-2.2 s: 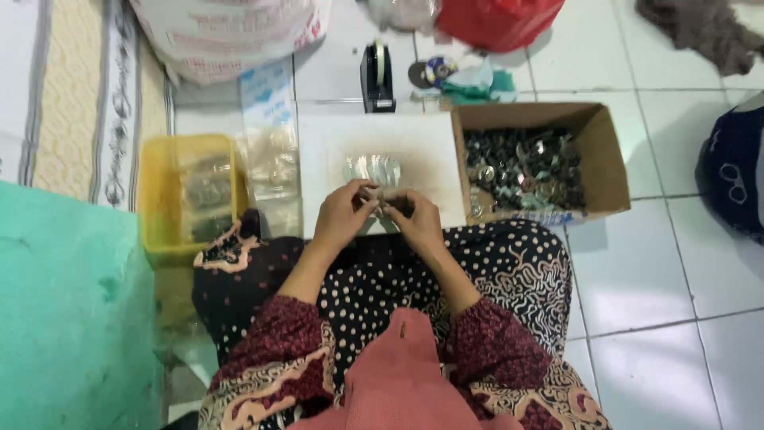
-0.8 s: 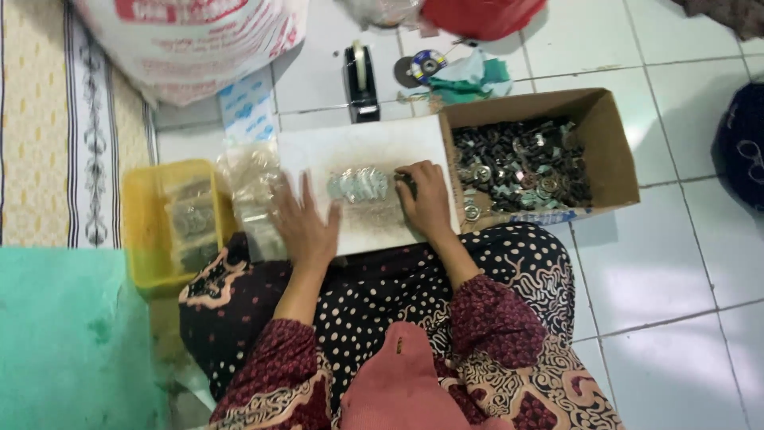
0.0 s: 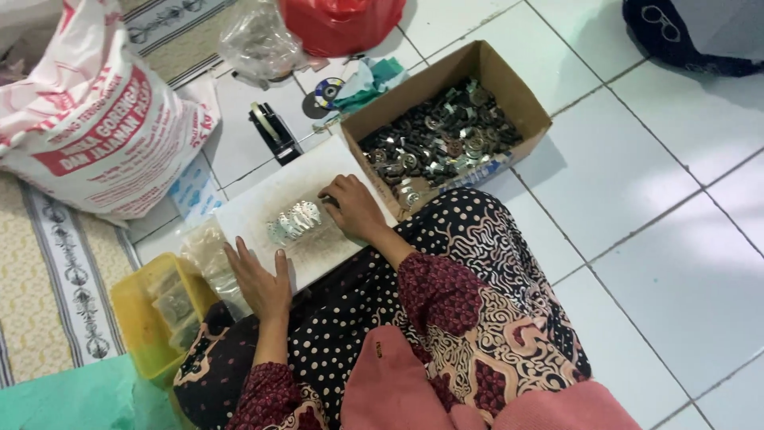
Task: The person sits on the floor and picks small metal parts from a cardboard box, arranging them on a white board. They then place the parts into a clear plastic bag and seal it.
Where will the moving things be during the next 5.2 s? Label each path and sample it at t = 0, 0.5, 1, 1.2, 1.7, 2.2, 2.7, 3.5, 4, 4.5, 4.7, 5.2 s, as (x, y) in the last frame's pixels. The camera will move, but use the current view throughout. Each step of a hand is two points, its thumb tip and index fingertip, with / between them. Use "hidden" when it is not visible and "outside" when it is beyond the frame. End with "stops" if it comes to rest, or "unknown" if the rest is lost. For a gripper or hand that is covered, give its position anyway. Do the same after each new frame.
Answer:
flat silver metal part: hidden hidden hidden hidden hidden hidden hidden hidden hidden hidden (422, 113) (397, 149)
left hand: (282, 252)/(237, 238) (375, 220)/(362, 190) (396, 213)/(394, 187) stops
right hand: (326, 207)/(322, 196) (355, 169)/(347, 158) (407, 119)/(411, 105) (402, 133)/(398, 117) (415, 153)/(405, 140) (416, 150)/(407, 146) (403, 153)/(410, 138) (398, 139)/(392, 133) (415, 161)/(408, 148) (411, 131)/(405, 127) (426, 115)/(421, 109) (416, 133)/(407, 119)

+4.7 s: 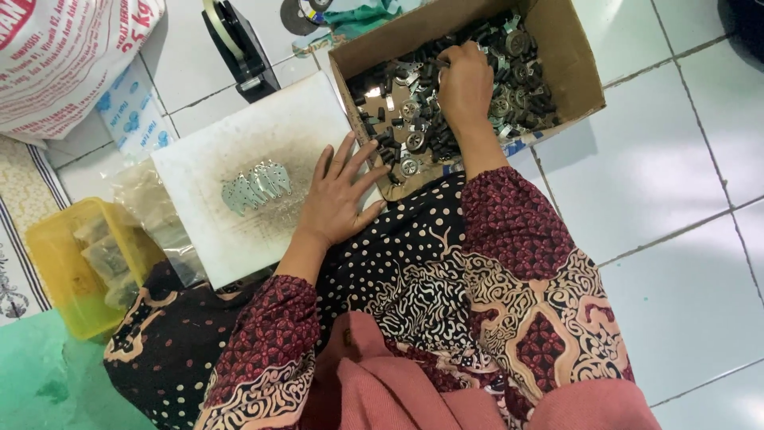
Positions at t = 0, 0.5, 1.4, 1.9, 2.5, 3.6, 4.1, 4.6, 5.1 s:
clear plastic bag: hidden hidden hidden hidden hidden hidden hidden (98, 240) (87, 261)
flat silver metal part: (443, 62) (404, 111) (317, 220) (249, 256) (208, 209) hidden hidden hidden hidden
left hand: (387, 202)/(390, 166) (387, 202)/(388, 166) (301, 235)/(287, 203) (253, 270)/(252, 244) (217, 217)/(199, 197) (229, 218)/(197, 200) (198, 216)/(174, 200) (114, 237)/(126, 232) (79, 257)/(3, 274)
right hand: (448, 67)/(443, 57) (428, 82)/(421, 61) (330, 222)/(322, 214) (262, 258)/(253, 253) (209, 207)/(199, 206) (268, 198)/(268, 170) (259, 172)/(252, 159) (131, 180)/(71, 161) (90, 206)/(78, 204)

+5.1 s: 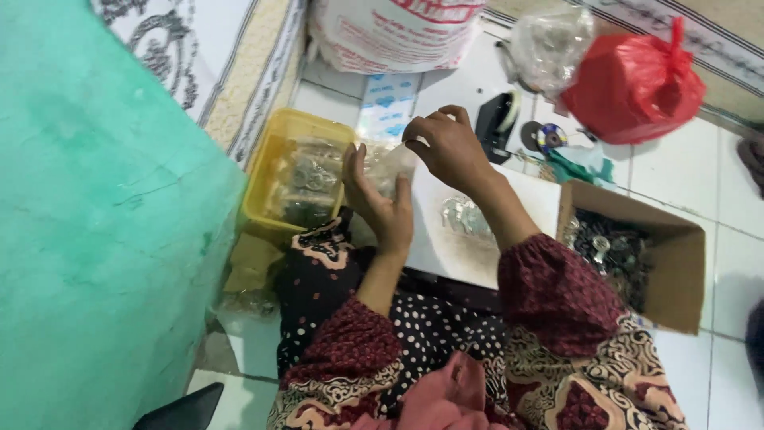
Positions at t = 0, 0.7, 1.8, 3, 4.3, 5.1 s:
clear plastic bag: (384, 177) (535, 315) (436, 292) (453, 296) (487, 246) (496, 290)
small bunch of silver metal plates: (485, 215) (485, 215) (485, 215) (485, 215) (485, 215) (516, 220)
left hand: (402, 174)/(363, 146) (479, 297)/(475, 283) (480, 310)/(482, 308) (488, 303)/(486, 301) (493, 237)/(486, 233) (499, 274)/(498, 269)
right hand: (410, 144)/(411, 139) (624, 324)/(620, 311) (483, 308)/(477, 296) (502, 309)/(506, 298) (515, 239)/(521, 228) (518, 227)/(519, 209)

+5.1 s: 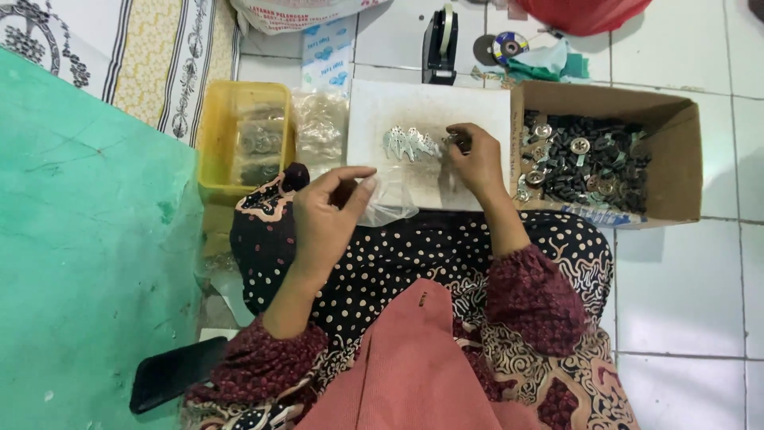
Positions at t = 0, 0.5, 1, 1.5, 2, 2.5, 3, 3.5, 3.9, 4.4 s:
clear plastic bag: (382, 198) (402, 182) (393, 188) (394, 178) (390, 169) (384, 165) (400, 170) (413, 180) (409, 181) (404, 167)
small bunch of silver metal plates: (455, 142) (417, 163) hidden hidden hidden hidden hidden hidden hidden hidden
small bunch of silver metal plates: (427, 145) (427, 145) (427, 145) (427, 145) (427, 145) (420, 146) (451, 137) (430, 134) (413, 160) hidden
left hand: (374, 181)/(375, 177) (403, 140)/(407, 134) (402, 152)/(408, 145) (414, 189)/(418, 133) (384, 172)/(386, 176) (377, 168)/(382, 172) (399, 170)/(404, 175) (415, 168)/(419, 172) (412, 165)/(415, 171) (394, 164)/(400, 170)
right hand: (453, 147)/(450, 129) (422, 164)/(422, 154) (413, 183)/(409, 172) (402, 172)/(412, 170) (436, 150)/(440, 130) (426, 155)/(431, 143) (451, 148)/(453, 128) (439, 146)/(445, 120) (428, 153)/(418, 142) (425, 155)/(437, 133)

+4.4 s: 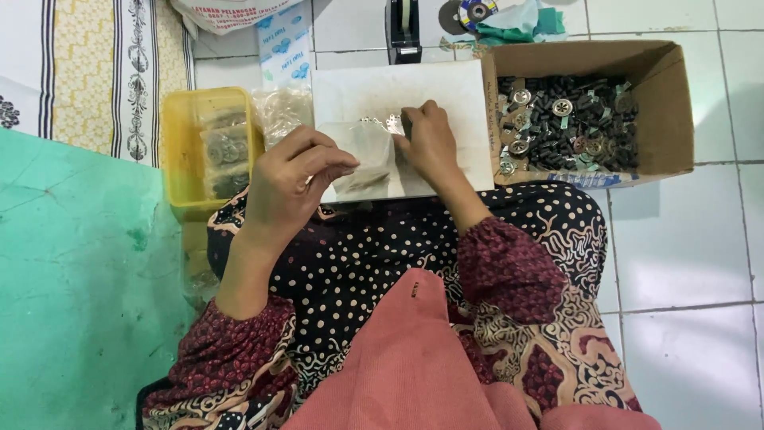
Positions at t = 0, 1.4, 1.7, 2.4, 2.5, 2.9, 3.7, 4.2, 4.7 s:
clear plastic bag: (362, 158) (367, 164) (361, 168) (355, 160) (356, 160) (387, 162) (387, 162) (383, 175) (381, 163)
small bunch of silver metal plates: (398, 124) (395, 107) (370, 155) hidden hidden hidden hidden hidden hidden
small bunch of silver metal plates: hidden hidden hidden hidden hidden (406, 124) (430, 93) (376, 132) hidden
left hand: (351, 156)/(357, 162) (361, 161)/(364, 157) (357, 155)/(362, 160) (343, 156)/(350, 162) (343, 155)/(351, 162) (374, 154)/(380, 161) (382, 156)/(386, 154) (379, 148)/(385, 152) (375, 149)/(379, 158)
right hand: (397, 138)/(407, 112) (399, 107)/(409, 92) (371, 132)/(366, 117) (383, 142)/(366, 137) (403, 136)/(381, 134) (417, 136)/(411, 125) (431, 98)/(438, 90) (381, 133)/(381, 129) (420, 123)/(424, 108)

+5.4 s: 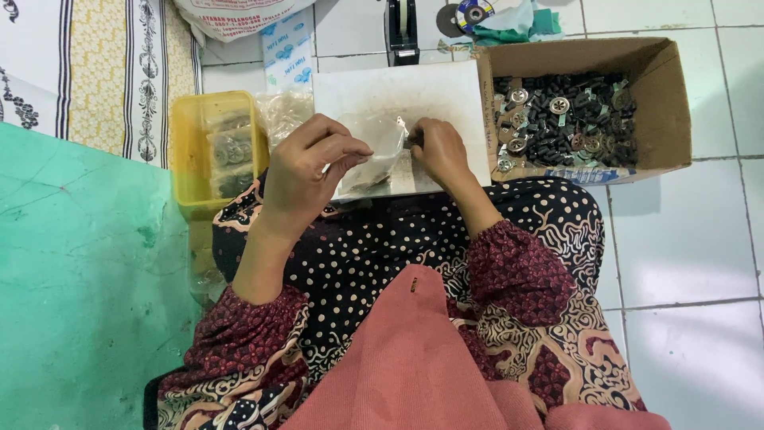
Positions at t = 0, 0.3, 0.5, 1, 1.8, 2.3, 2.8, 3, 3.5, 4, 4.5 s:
clear plastic bag: (374, 155) (375, 157) (377, 156) (368, 161) (367, 155) (367, 158) (361, 168) (352, 169) (349, 167) (346, 119) (349, 138)
small bunch of silver metal plates: (412, 139) (412, 123) (417, 86) hidden hidden hidden hidden hidden hidden hidden hidden
flat silver metal part: (401, 123) (401, 123) (401, 123) (401, 123) (401, 128) (406, 121) (355, 142) hidden hidden hidden hidden
left hand: (366, 144)/(368, 150) (365, 146)/(368, 152) (366, 151)/(367, 149) (363, 146)/(366, 152) (360, 149)/(362, 155) (358, 151)/(359, 157) (353, 150)/(355, 154) (343, 146)/(343, 154) (397, 204)/(377, 171) (359, 135)/(362, 129) (313, 135)/(322, 118)
right hand: (415, 149)/(415, 136) (417, 135)/(417, 121) (420, 96)/(429, 84) (369, 128)/(368, 117) (402, 143)/(402, 136) (403, 131)/(398, 115) (358, 139)/(350, 132) (358, 179)/(359, 150) (356, 165)/(363, 153) (421, 137)/(408, 125) (425, 153)/(421, 157)

